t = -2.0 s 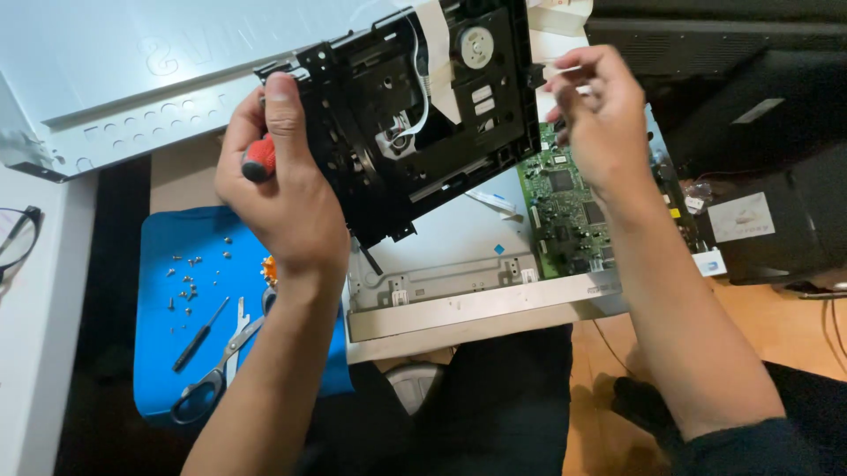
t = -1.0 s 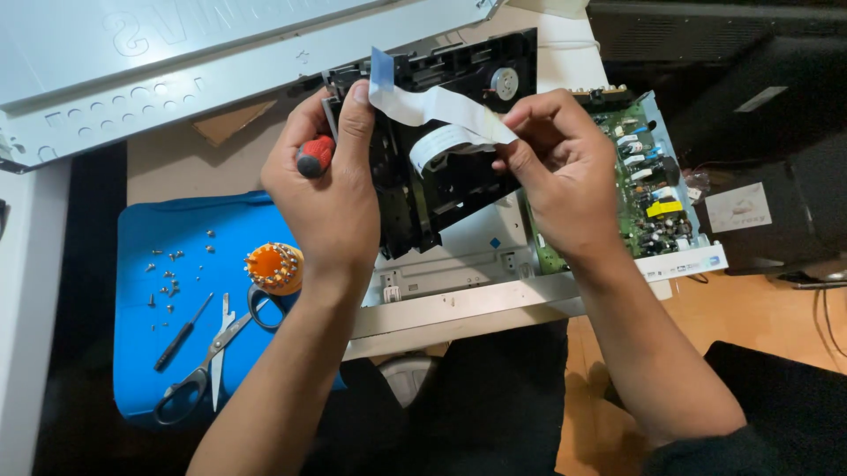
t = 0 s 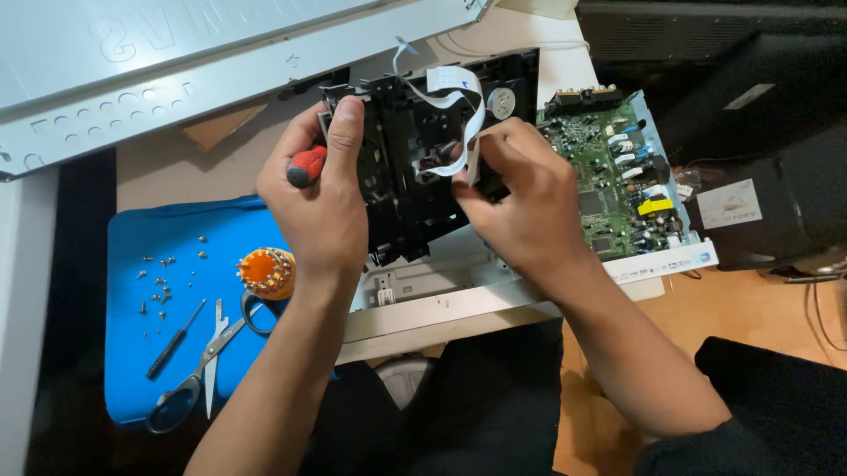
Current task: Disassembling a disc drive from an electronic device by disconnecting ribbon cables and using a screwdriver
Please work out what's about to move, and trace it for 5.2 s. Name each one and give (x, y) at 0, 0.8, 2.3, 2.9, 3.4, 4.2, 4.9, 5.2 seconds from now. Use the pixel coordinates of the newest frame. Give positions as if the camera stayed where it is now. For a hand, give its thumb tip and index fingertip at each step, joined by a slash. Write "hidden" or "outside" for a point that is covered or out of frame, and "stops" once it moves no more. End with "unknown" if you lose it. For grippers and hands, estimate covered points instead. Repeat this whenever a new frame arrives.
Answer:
black disc drive with ribbon cables: (429, 148) (438, 149) (447, 187) (454, 189) (453, 183) (458, 158) (464, 155) (465, 157)
red-handled screwdriver: (307, 167) (301, 162) (349, 163) (357, 167) (348, 159) (340, 165) (342, 167) (375, 172)
left hand: (350, 106)/(358, 110) (335, 100)/(355, 116) (381, 118)/(380, 139) (389, 117)/(379, 132) (395, 114)/(394, 127) (376, 114)/(395, 115) (378, 116)/(398, 114) (435, 158)/(377, 77)
right hand: (464, 176)/(465, 165) (434, 220)/(448, 174) (429, 251)/(460, 224) (430, 251)/(458, 226) (435, 247)/(461, 222) (428, 226)/(462, 191) (432, 224)/(464, 196) (426, 224)/(464, 206)

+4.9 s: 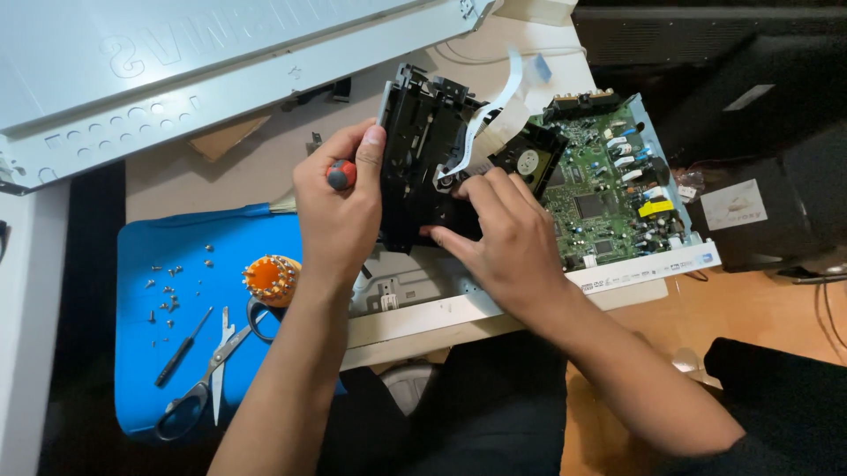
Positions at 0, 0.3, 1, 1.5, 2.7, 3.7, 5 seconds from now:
black disc drive with ribbon cables: (461, 161) (462, 163) (454, 159) (471, 166) (495, 206) (457, 193) (441, 148)
red-handled screwdriver: (341, 175) (374, 179) (356, 176) (332, 175) (352, 190) (340, 192) (321, 185)
left hand: (375, 125)/(395, 123) (432, 165)/(374, 87) (416, 148)/(352, 83) (401, 140)/(343, 77) (422, 157)/(394, 102) (408, 157)/(351, 98) (377, 132)/(323, 98)
right hand: (431, 229)/(462, 201) (425, 230)/(463, 210) (424, 238)/(459, 208) (566, 200)/(570, 144) (646, 180)/(635, 227) (569, 176)/(563, 140) (533, 226)/(538, 188)

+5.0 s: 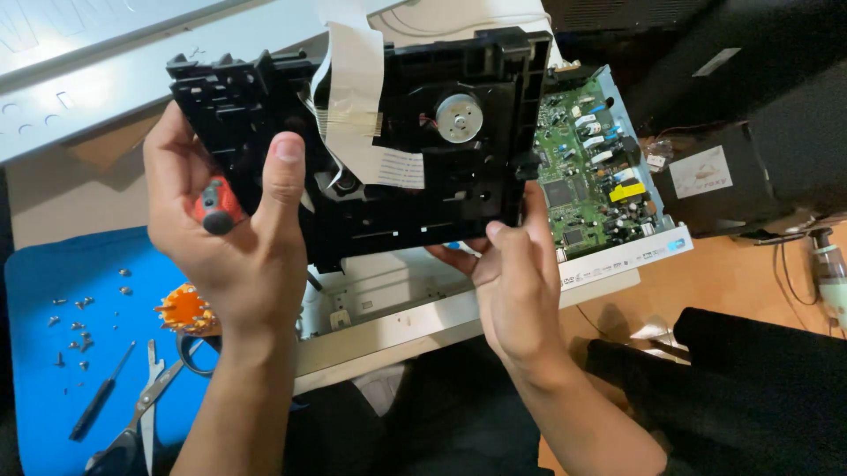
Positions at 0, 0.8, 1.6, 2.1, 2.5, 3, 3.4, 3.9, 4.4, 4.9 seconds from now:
black disc drive with ribbon cables: (377, 145) (417, 123) (437, 143) (436, 147) (446, 210) (439, 147) (425, 117) (435, 120) (441, 109) (437, 102)
red-handled screwdriver: (218, 208) (249, 205) (260, 201) (261, 201) (283, 220) (306, 239) (321, 252) (414, 178) (416, 189) (439, 161)
left hand: (284, 135)/(209, 93) (293, 140)/(255, 94) (289, 139)/(302, 105) (299, 166)/(289, 134) (307, 174)/(331, 128) (326, 237)/(325, 226) (353, 238)/(323, 207) (436, 154)/(422, 101) (449, 173)/(437, 161) (477, 164)/(430, 160)
right hand: (493, 227)/(498, 181) (515, 202)/(551, 154) (509, 255)/(590, 191) (557, 220)/(586, 174) (527, 259)/(558, 197) (537, 139)/(521, 60) (514, 56)/outside (520, 66)/(509, 22) (529, 64)/(524, 28) (525, 82)/(536, 21)

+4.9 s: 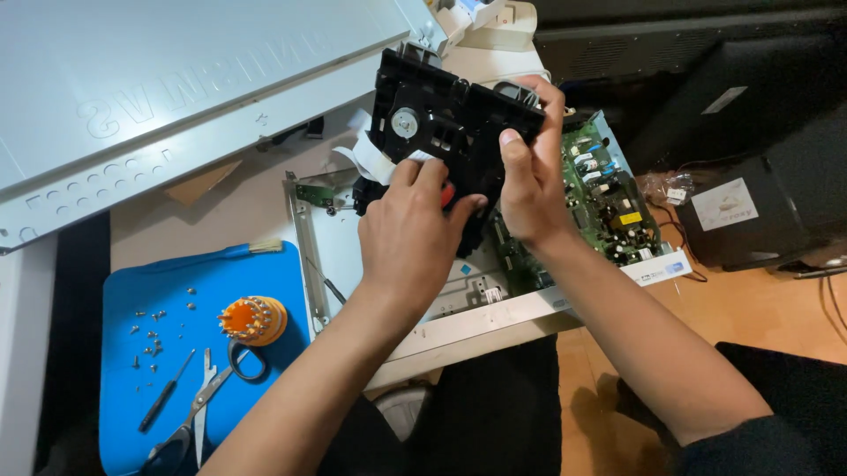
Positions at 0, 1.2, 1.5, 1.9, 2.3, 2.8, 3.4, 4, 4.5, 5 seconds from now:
black disc drive with ribbon cables: (443, 148) (434, 149) (432, 142) (432, 134) (436, 137) (487, 101) (462, 123) (397, 199) (411, 221) (439, 247)
red-handled screwdriver: (447, 194) (440, 175) (445, 173) (441, 189) (444, 198) (375, 214) (355, 255) stops
left hand: (479, 197)/(440, 193) (493, 212)/(438, 186) (492, 212)/(442, 185) (486, 185)/(445, 169) (482, 184)/(448, 170) (364, 241)/(372, 211) (365, 233)/(365, 205) (293, 220)/(305, 199) (319, 225)/(307, 185) (342, 263)/(342, 226)
right hand: (509, 131)/(516, 87) (502, 130)/(502, 104) (512, 130)/(516, 104) (513, 135)/(525, 107) (519, 133)/(533, 107) (592, 87)/(605, 60) (561, 135)/(557, 122) (515, 193)/(504, 169) (500, 198)/(507, 187) (508, 266)/(531, 234)

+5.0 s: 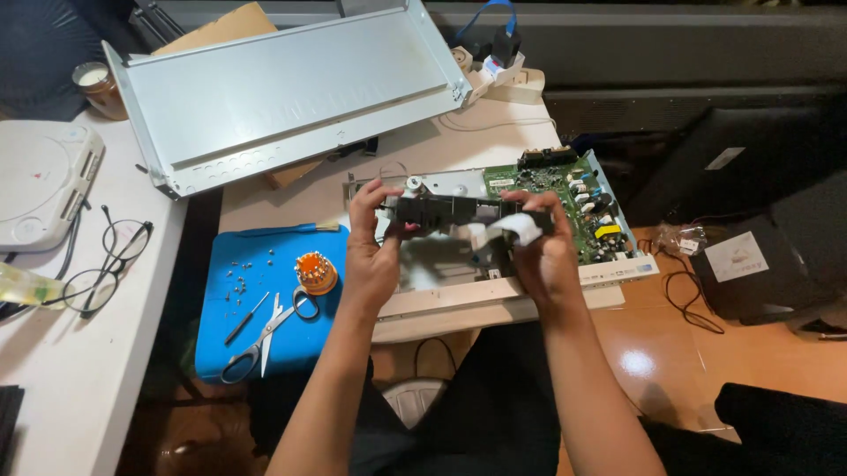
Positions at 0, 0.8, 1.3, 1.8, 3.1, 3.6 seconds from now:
black disc drive with ribbon cables: (461, 214) (438, 197) (437, 187) (438, 195) (457, 193) (441, 201)
left hand: (393, 224)/(399, 192) (381, 202)/(353, 163) (408, 211)/(386, 204) (401, 208)/(399, 215) (423, 222)/(401, 190) (365, 205)/(353, 197)
right hand: (508, 233)/(523, 208) (499, 213)/(523, 163) (410, 227)/(491, 159) (426, 237)/(467, 158) (439, 230)/(484, 170) (534, 194)/(528, 202)

